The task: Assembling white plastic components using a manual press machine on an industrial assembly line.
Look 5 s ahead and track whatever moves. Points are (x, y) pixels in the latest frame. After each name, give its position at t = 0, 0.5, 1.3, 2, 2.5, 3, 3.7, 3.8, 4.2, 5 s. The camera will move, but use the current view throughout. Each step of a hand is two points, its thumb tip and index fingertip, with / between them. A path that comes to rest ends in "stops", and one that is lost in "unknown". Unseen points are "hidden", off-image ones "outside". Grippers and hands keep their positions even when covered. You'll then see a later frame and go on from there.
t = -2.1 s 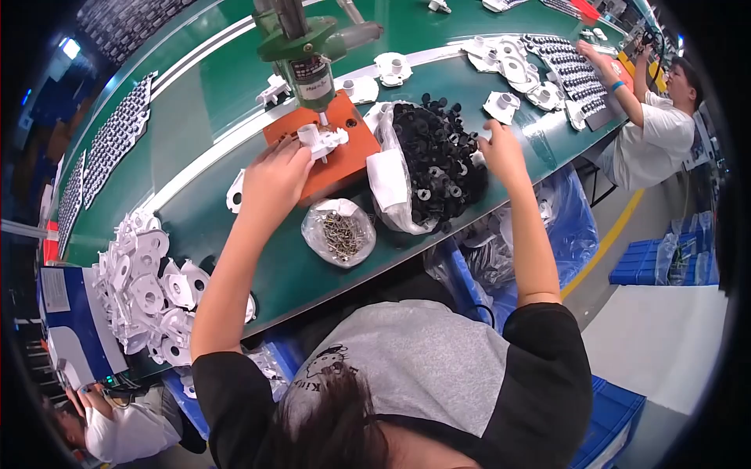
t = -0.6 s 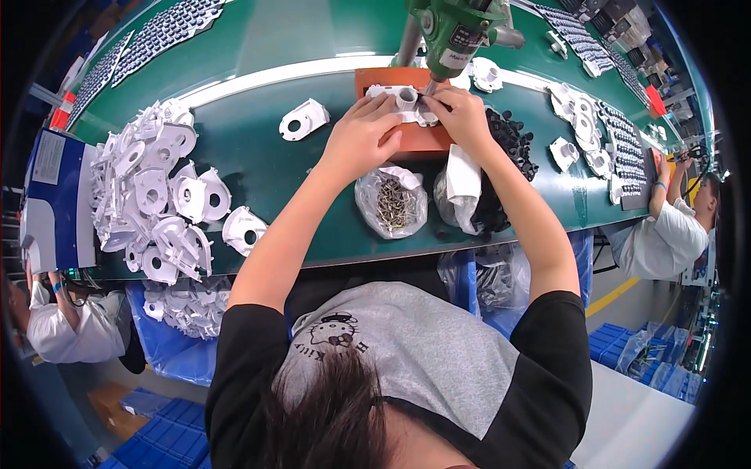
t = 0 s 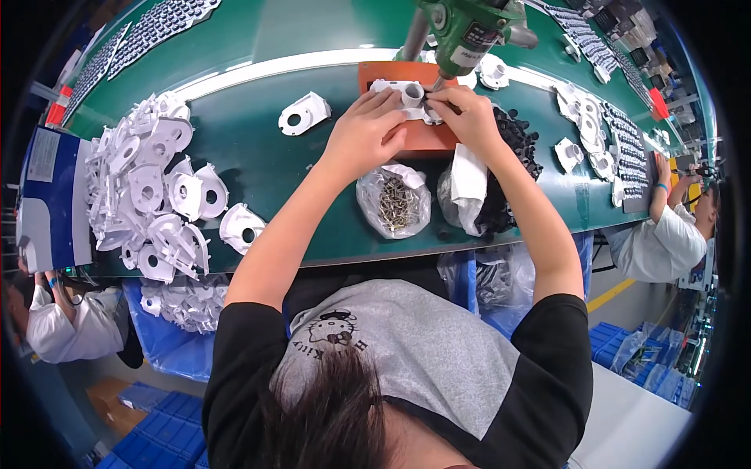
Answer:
white plastic housing assembly: (406, 100) (404, 98) (406, 100) (408, 103) (426, 105) (397, 105) (405, 98) (371, 85) outside outside
white plastic housing with tube: (569, 154) (569, 154) (569, 154) (569, 154) hidden hidden hidden hidden (564, 152) (407, 180)
white plastic cover plate with hole: (243, 229) (243, 229) (243, 229) (243, 229) (243, 229) (243, 229) (243, 229) (243, 229) (243, 229) (300, 201)
left hand: (400, 129)/(403, 113) (398, 127)/(400, 109) (400, 128)/(402, 112) (401, 130)/(403, 115) (415, 129)/(418, 115) (389, 129)/(392, 116) (396, 99)/(396, 73) (363, 76)/(355, 63) (306, 58)/(288, 38) (300, 198)/(290, 166)
right hand: (429, 107)/(429, 97) (426, 142)/(434, 126) (443, 97)/(446, 97) (427, 98)/(428, 86) (490, 7)/(485, 5) (597, 251)/(579, 241) outside (555, 115)/(567, 106) (549, 147)/(562, 146) (417, 209)/(417, 155)

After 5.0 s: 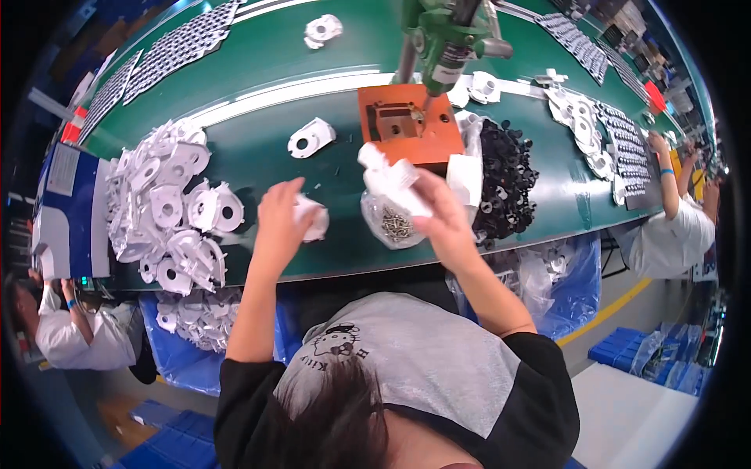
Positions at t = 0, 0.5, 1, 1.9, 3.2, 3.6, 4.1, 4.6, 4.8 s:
white plastic housing with tube: (394, 185) (342, 207) (362, 191) (352, 178) (409, 122) (402, 119) stops
white plastic cover plate with hole: (310, 218) (318, 221) (343, 202) (351, 180) (409, 127) (400, 124) stops
small black plastic piece: hidden hidden hidden hidden (542, 162) (425, 115) stops
left hand: (309, 216)/(299, 186) (296, 198)/(310, 183) (321, 199)/(324, 180) (331, 192)/(320, 177) (392, 119)/(386, 112) (401, 151)/(398, 129) stops
right hand: (414, 217)/(412, 169) (351, 245)/(356, 192) (357, 229)/(370, 187) (352, 223)/(359, 182) (538, 165)/(540, 159) (429, 114)/(425, 107) (428, 131)/(436, 125) (398, 213)/(397, 210) (399, 201)/(406, 198)

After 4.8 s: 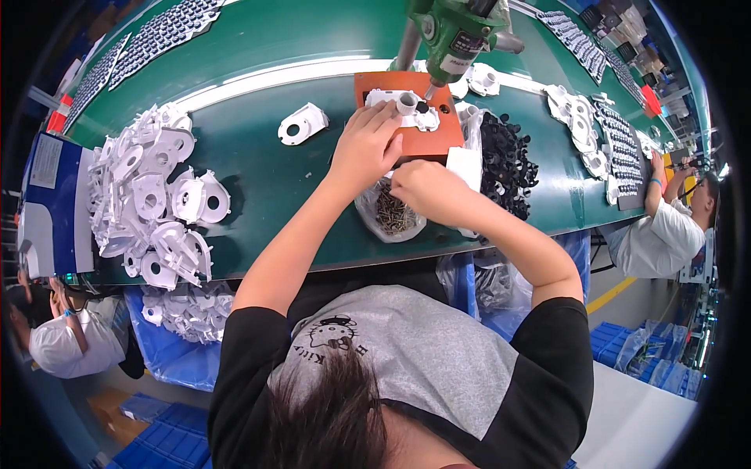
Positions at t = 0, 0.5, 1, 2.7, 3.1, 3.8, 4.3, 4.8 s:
white plastic housing with tube: (402, 109) (401, 106) hidden (380, 84) (308, 22) stops
white plastic cover plate with hole: (401, 115) (401, 112) hidden (376, 91) (309, 26) stops
white plastic housing with tube: hidden hidden hidden hidden (584, 160) (578, 196) (526, 175) (538, 174)
white plastic cover plate with hole: hidden hidden hidden hidden hidden (183, 175) (376, 172) (401, 195)
small metal pin: (391, 188) (430, 102) (430, 102) hidden hidden hidden hidden hidden
right hand: (396, 192)/(402, 189) (436, 95)/(432, 99) (426, 96)/(429, 97) (564, 106)/(575, 105) (578, 168)/(593, 163) (580, 198)/(587, 190) (536, 162)/(548, 158) (543, 167)/(551, 142)

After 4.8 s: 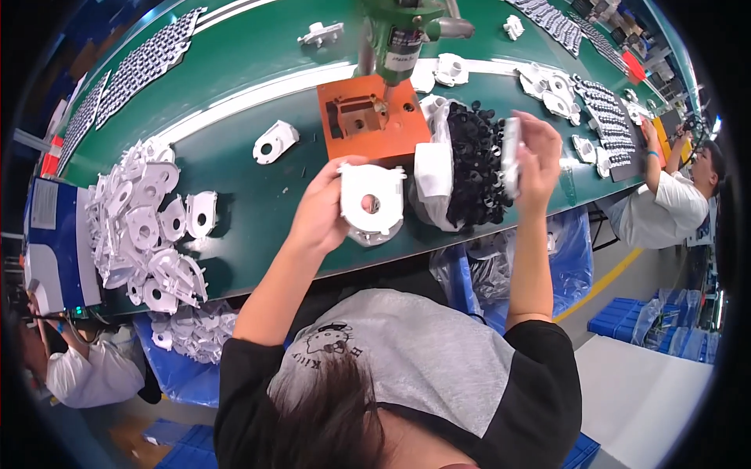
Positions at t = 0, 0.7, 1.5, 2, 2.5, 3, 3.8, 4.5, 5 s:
white plastic housing with tube: (512, 157) (374, 199) (410, 208) (374, 105) (368, 114) stops
white plastic cover plate with hole: (372, 198) (361, 202) (403, 220) (372, 112) (367, 119) stops
small black plastic piece: hidden hidden hidden (513, 188) (510, 144) (389, 109) stops
small metal pin: hidden hidden hidden hidden hidden hidden hidden (396, 150) (393, 100)
left hand: (353, 175)/(363, 160) (359, 167)/(368, 158) (372, 217)/(375, 187) (359, 124)/(357, 107) (364, 133)/(357, 127) (367, 141)/(366, 128) (365, 134)/(369, 122) stops
right hand: (516, 149)/(521, 122) (379, 189)/(375, 152) (420, 189)/(394, 171) (518, 186)/(521, 185) (515, 145)/(512, 138) (392, 108)/(394, 103) (378, 209)/(379, 204) (397, 147)/(398, 139) (394, 100)/(393, 86)

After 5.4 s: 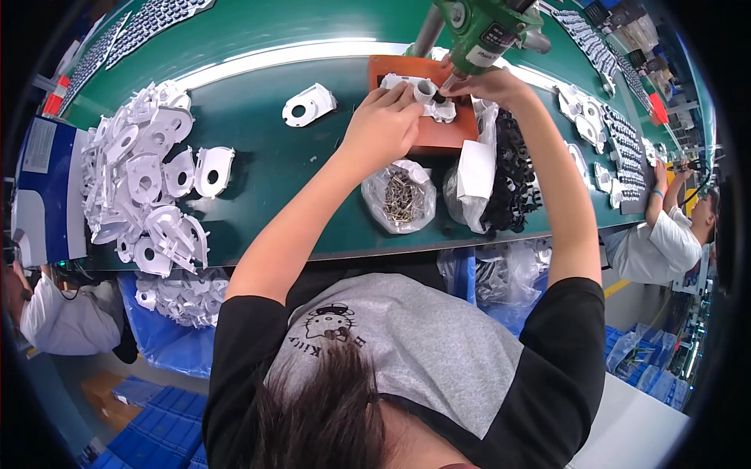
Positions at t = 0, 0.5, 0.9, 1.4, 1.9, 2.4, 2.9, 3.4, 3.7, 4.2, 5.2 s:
metal press lever with red grip: hidden hidden (609, 76) (620, 48) hidden hidden hidden hidden hidden hidden hidden
white plastic housing with tube: (420, 97) (432, 98) (430, 95) (442, 97) (426, 89) (312, 10) (447, 13) stops
white plastic cover plate with hole: (419, 103) (431, 104) (428, 101) (440, 103) (420, 96) (308, 13) (446, 17) stops
white plastic housing with tube: (577, 159) (577, 159) (577, 159) (577, 159) (577, 159) (573, 180) (592, 200) (480, 172) (415, 185) (420, 182) (459, 178)
white plastic cover plate with hole: (214, 171) (214, 171) (214, 171) (214, 171) (214, 171) (214, 171) (217, 165) (328, 169) (396, 184) (402, 183) (434, 175)
left hand: (412, 119)/(417, 107) (422, 123)/(428, 109) (416, 120)/(421, 107) (416, 117)/(420, 89) (413, 94)/(423, 55) (308, 31)/(278, 21) (228, 173)/(203, 151) (329, 195)/(312, 114) (399, 226)/(377, 86) (409, 217)/(394, 104) (433, 184)/(398, 111)
right hand: (445, 93)/(439, 72) outside (713, 162)/(708, 152) unknown

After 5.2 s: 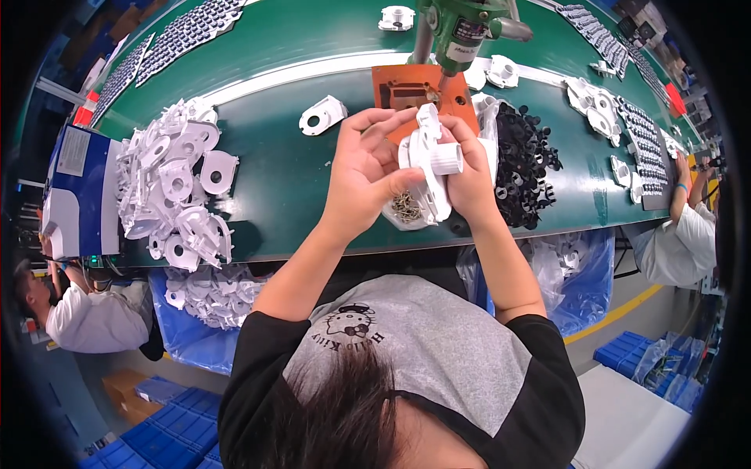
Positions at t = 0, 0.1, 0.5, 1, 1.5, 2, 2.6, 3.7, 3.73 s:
white plastic housing with tube: (434, 161) (433, 158) (432, 145) (399, 108) (420, 103) (423, 97) (409, 98) stops
white plastic cover plate with hole: (415, 162) (414, 160) (423, 148) (414, 115) (425, 107) (423, 102) (412, 104) stops
small black plastic piece: hidden hidden hidden hidden (563, 199) (483, 103) (441, 98) stops
left hand: (421, 173)/(387, 111) (412, 163)/(379, 113) (411, 166)/(388, 133) (375, 92)/(367, 109) (406, 82)/(400, 77) (426, 136)/(412, 103) (429, 136)/(416, 103) (423, 124)/(416, 106) (424, 124)/(416, 106)
right hand: (441, 127)/(423, 123) (439, 126)/(422, 124) (453, 122)/(451, 105) (548, 163)/(553, 155) (561, 199)/(563, 191) (485, 107)/(485, 98) (450, 108)/(445, 97) (460, 89)/(457, 92) (460, 88)/(455, 89)

